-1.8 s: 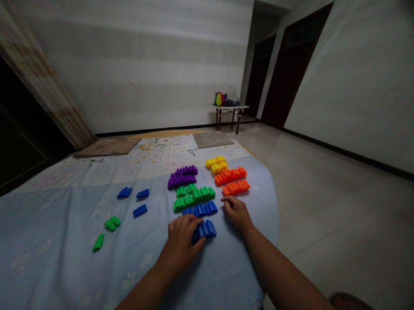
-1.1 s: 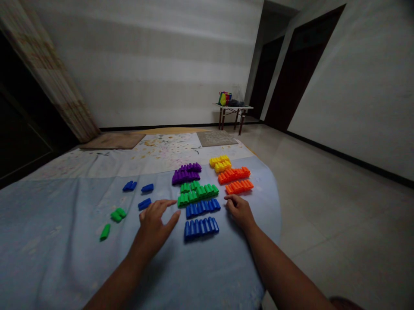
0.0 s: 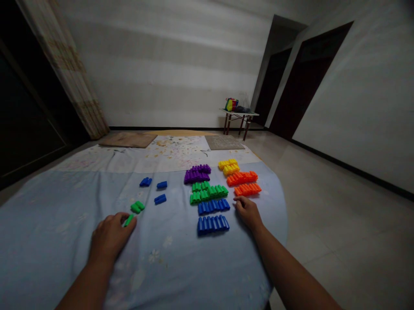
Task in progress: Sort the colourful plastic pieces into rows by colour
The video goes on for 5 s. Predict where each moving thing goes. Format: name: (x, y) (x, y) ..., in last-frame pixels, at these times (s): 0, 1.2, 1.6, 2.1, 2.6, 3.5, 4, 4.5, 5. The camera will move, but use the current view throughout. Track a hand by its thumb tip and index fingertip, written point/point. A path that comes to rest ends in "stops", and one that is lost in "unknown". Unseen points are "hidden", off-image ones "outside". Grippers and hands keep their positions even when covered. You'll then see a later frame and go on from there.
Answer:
single green plastic piece: (129, 220) (144, 217) (145, 216) (145, 216) (145, 216) (145, 216) (145, 216) (149, 214) (153, 212)
small bunch of green plastic pieces: (137, 207) (137, 207) (140, 207) (139, 208) (139, 208) (200, 190) (202, 192) (194, 197) (194, 197)
left hand: (136, 217)/(129, 218) (138, 215)/(137, 210) (135, 210)/(145, 200) (144, 205)/(139, 201) (137, 214)/(143, 203) (202, 196)/(206, 185) (204, 197)/(206, 188) (164, 205)/(164, 201) (155, 214)/(155, 207)

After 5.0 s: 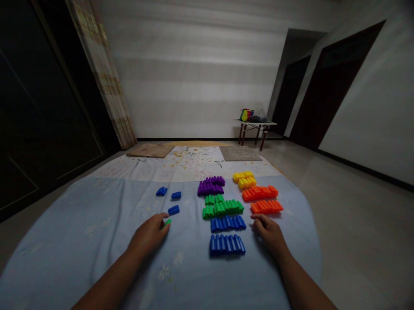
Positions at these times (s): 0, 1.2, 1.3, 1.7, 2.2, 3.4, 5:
single green plastic piece: (168, 222) (213, 194) (213, 195) (210, 198) stops
small bunch of blue plastic pieces: (173, 210) (173, 210) (173, 210) (173, 210) (176, 209) (172, 212) (217, 242)
left hand: (169, 224)/(170, 218) (215, 199)/(215, 191) (215, 200)/(215, 192) (211, 197)/(211, 190) (177, 206)/(175, 205) (175, 215)/(174, 207) (181, 201)/(182, 196)

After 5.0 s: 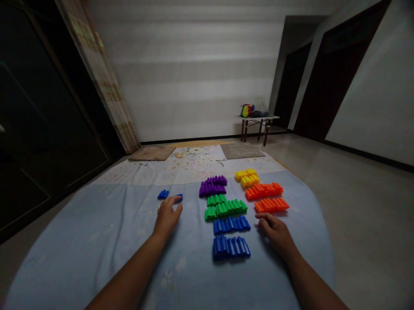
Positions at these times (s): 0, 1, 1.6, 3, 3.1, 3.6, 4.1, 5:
small bunch of blue plastic pieces: (179, 198) hidden (186, 214) (179, 223) (179, 224) (206, 213) (238, 217) (227, 221)

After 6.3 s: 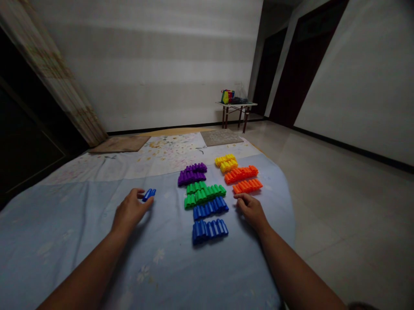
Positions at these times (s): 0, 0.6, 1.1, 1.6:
small bunch of blue plastic pieces: (149, 195) (160, 209) (181, 202) (202, 207)
left hand: (152, 198)/(144, 193) (158, 215)/(162, 203) (179, 211)/(178, 196) (209, 215)/(208, 200)

